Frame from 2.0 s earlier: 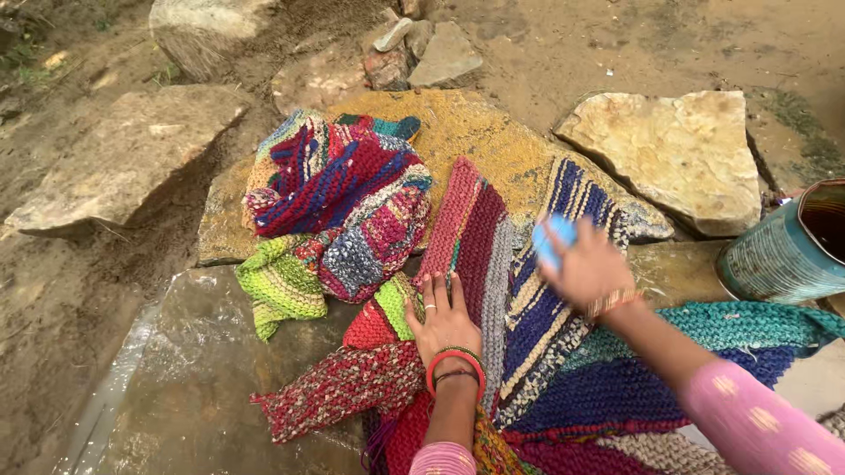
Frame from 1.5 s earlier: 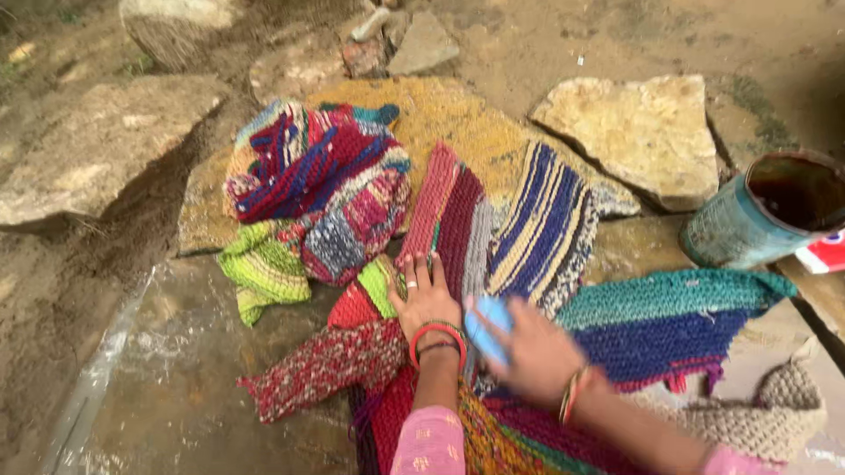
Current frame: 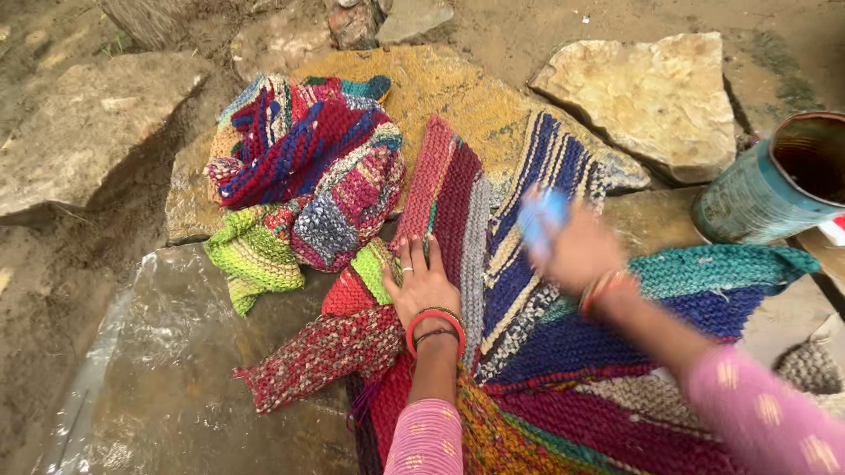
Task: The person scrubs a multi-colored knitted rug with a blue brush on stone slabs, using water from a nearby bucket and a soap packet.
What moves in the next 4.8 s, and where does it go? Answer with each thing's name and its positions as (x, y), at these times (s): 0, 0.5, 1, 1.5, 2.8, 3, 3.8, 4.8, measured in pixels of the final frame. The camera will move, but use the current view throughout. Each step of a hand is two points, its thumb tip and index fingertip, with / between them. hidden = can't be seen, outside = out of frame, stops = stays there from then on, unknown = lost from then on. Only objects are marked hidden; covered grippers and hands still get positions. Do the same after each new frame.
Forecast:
blue scrub brush: (544, 224) (489, 342) (539, 219) (589, 158) (575, 172) (548, 197) (495, 292) (560, 143)
right hand: (535, 250)/(540, 202) (483, 357)/(474, 287) (522, 236)/(542, 187) (565, 175)/(585, 125) (556, 189)/(570, 138) (527, 214)/(550, 160) (497, 325)/(481, 264) (543, 168)/(544, 126)

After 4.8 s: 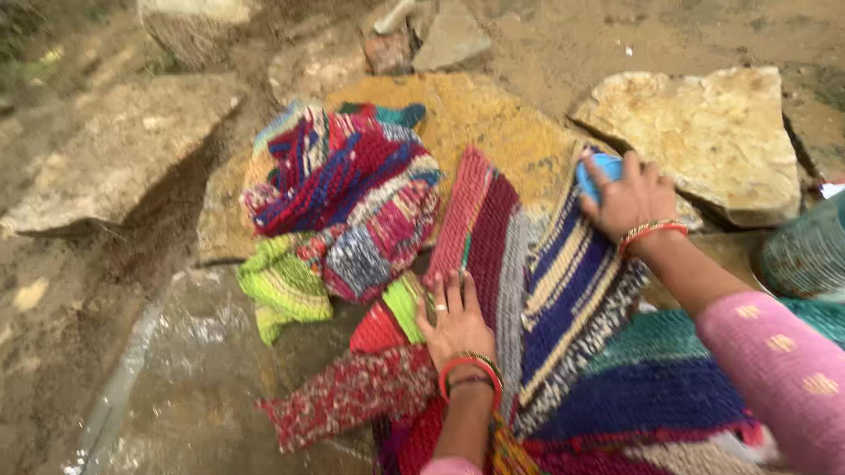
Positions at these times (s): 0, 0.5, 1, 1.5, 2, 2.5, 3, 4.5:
blue scrub brush: (601, 179) (571, 204) (535, 301) (537, 299) (596, 179) (625, 196) (552, 335) (589, 194)
right hand: (581, 205)/(584, 161) (561, 225)/(552, 189) (534, 329)/(515, 280) (528, 327)/(523, 279) (569, 199)/(586, 157) (602, 212)/(609, 166) (545, 365)/(522, 312) (567, 212)/(578, 170)

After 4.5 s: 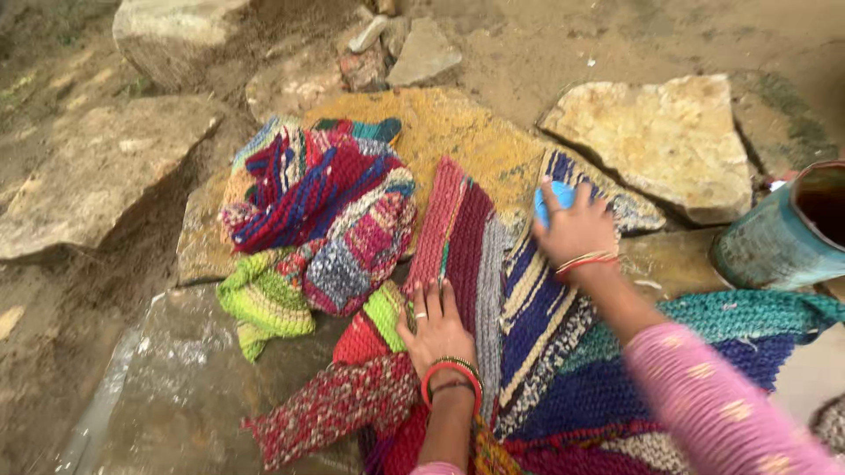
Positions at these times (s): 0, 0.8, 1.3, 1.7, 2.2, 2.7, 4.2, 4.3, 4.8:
blue scrub brush: (554, 205) (551, 274) (606, 307) (595, 345) (566, 241) (549, 248) (535, 290) (526, 350) (542, 257)
multicolored star-shaped knitted rug: (504, 402) (505, 405) (532, 414) (526, 435) (509, 424) (517, 435) (510, 417) (511, 424) (506, 426)
left hand: (446, 318)/(441, 280) (496, 313)/(472, 277) (544, 381)/(556, 327) (536, 440)/(535, 407) (515, 389)/(505, 397) (515, 330)/(498, 281) (505, 331)/(489, 284) (502, 338)/(489, 285) (507, 329)/(490, 284)
right hand: (535, 223)/(544, 183) (534, 297)/(534, 248) (605, 293)/(618, 254) (569, 363)/(584, 307) (551, 262)/(559, 212) (532, 266)/(536, 221) (525, 317)/(518, 275) (520, 365)/(501, 313) (532, 280)/(530, 236)

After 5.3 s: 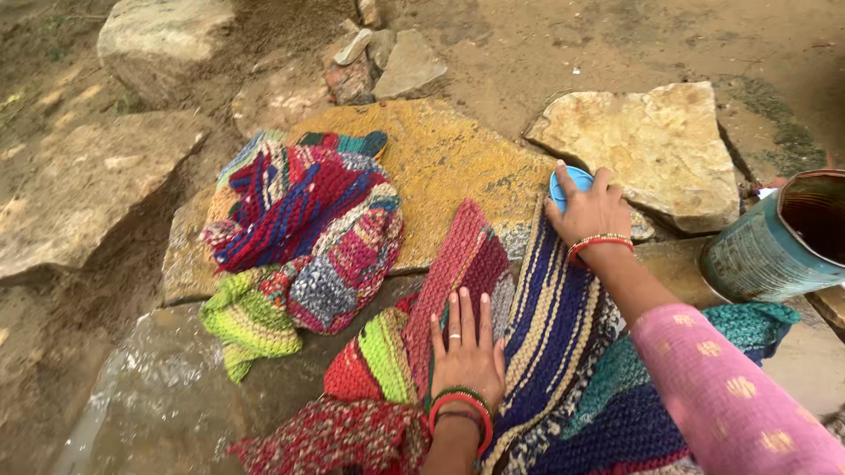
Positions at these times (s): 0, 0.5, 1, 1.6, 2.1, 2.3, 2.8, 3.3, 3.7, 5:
blue scrub brush: (572, 189) (572, 237) (587, 301) (569, 303) (526, 364) (554, 266) (531, 342) (527, 318) (567, 207) (652, 347)
multicolored star-shaped knitted rug: (508, 433) (500, 432) (497, 439) (500, 443) (501, 445) (502, 456) (505, 440) (502, 438) (504, 444) (495, 439)
left hand: (500, 336)/(481, 289) (496, 334)/(478, 289) (497, 337)/(478, 291) (494, 338)/(478, 291) (497, 333)/(480, 288) (500, 338)/(482, 292) (505, 334)/(487, 288) (503, 336)/(486, 288) (503, 336)/(485, 288) (418, 341)/(425, 315)
right hand: (546, 203)/(557, 161) (559, 265)/(553, 222) (580, 340)/(560, 285) (562, 337)/(538, 282) (523, 389)/(500, 339) (546, 279)/(556, 247) (530, 372)/(500, 317) (522, 337)/(511, 285) (548, 224)/(551, 180) (633, 355)/(624, 289)

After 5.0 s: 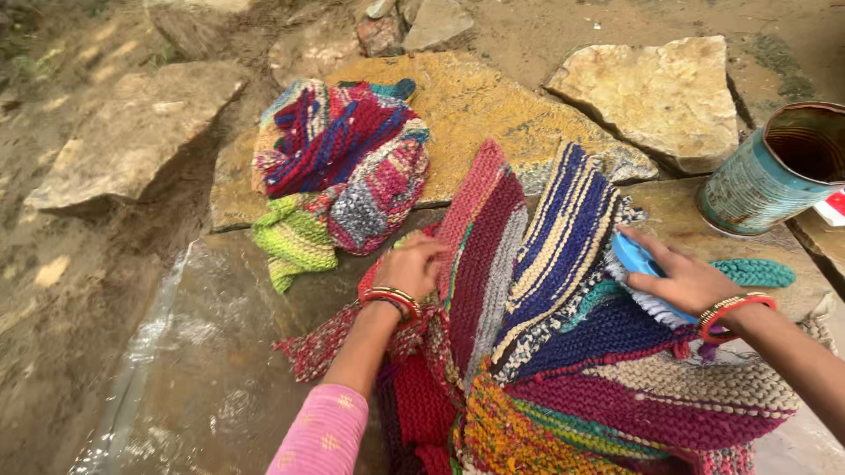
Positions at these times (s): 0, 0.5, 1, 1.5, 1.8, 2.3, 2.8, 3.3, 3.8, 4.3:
blue scrub brush: (646, 274) (651, 309) (786, 385) (720, 293) (564, 219) (568, 206) (571, 176) (550, 213) (524, 255) (519, 309)
multicolored star-shaped knitted rug: (502, 350) (510, 354) (520, 346) (550, 307) (544, 308) (549, 326) (540, 325) (540, 337) (528, 327) (538, 343)
left hand: (438, 265)/(445, 246) (503, 240)/(447, 199) (529, 182)/(503, 177) (563, 165)/(536, 124) (506, 323)/(484, 298) (474, 333)/(461, 319) (517, 253)/(498, 206) (488, 191)/(462, 199) (452, 150)/(444, 163) (507, 267)/(499, 238)
right hand: (627, 279)/(625, 226) (630, 301)/(614, 254) (738, 349)/(695, 300) (700, 311)/(690, 242) (561, 223)/(577, 168) (543, 221)/(557, 179) (552, 193)/(561, 150) (537, 234)/(535, 192) (524, 278)/(498, 243) (518, 343)/(503, 301)

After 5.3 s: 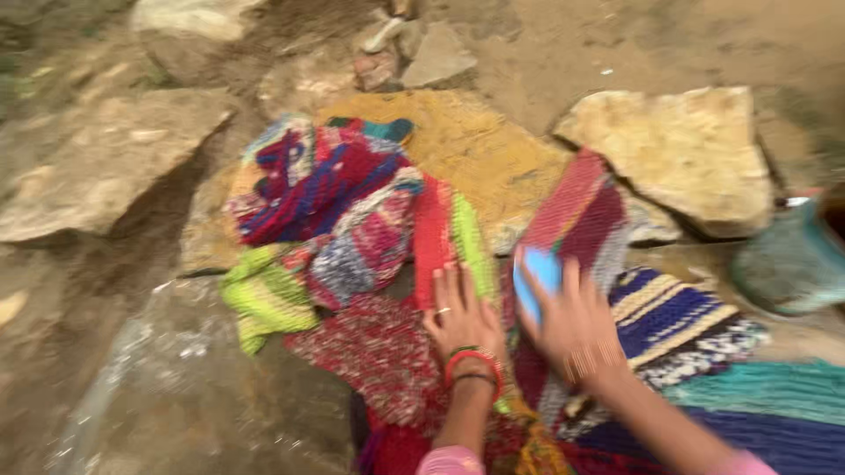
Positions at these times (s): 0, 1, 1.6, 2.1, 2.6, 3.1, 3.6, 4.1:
blue scrub brush: (537, 284) (555, 232) (540, 278) (519, 352) (547, 250) (612, 168) (575, 180) (552, 208)
right hand: (524, 306)/(523, 259) (540, 250)/(542, 209) (544, 312)/(529, 269) (515, 374)/(507, 314) (531, 274)/(540, 235) (579, 190)/(602, 157) (558, 200)/(561, 164) (543, 224)/(566, 209)

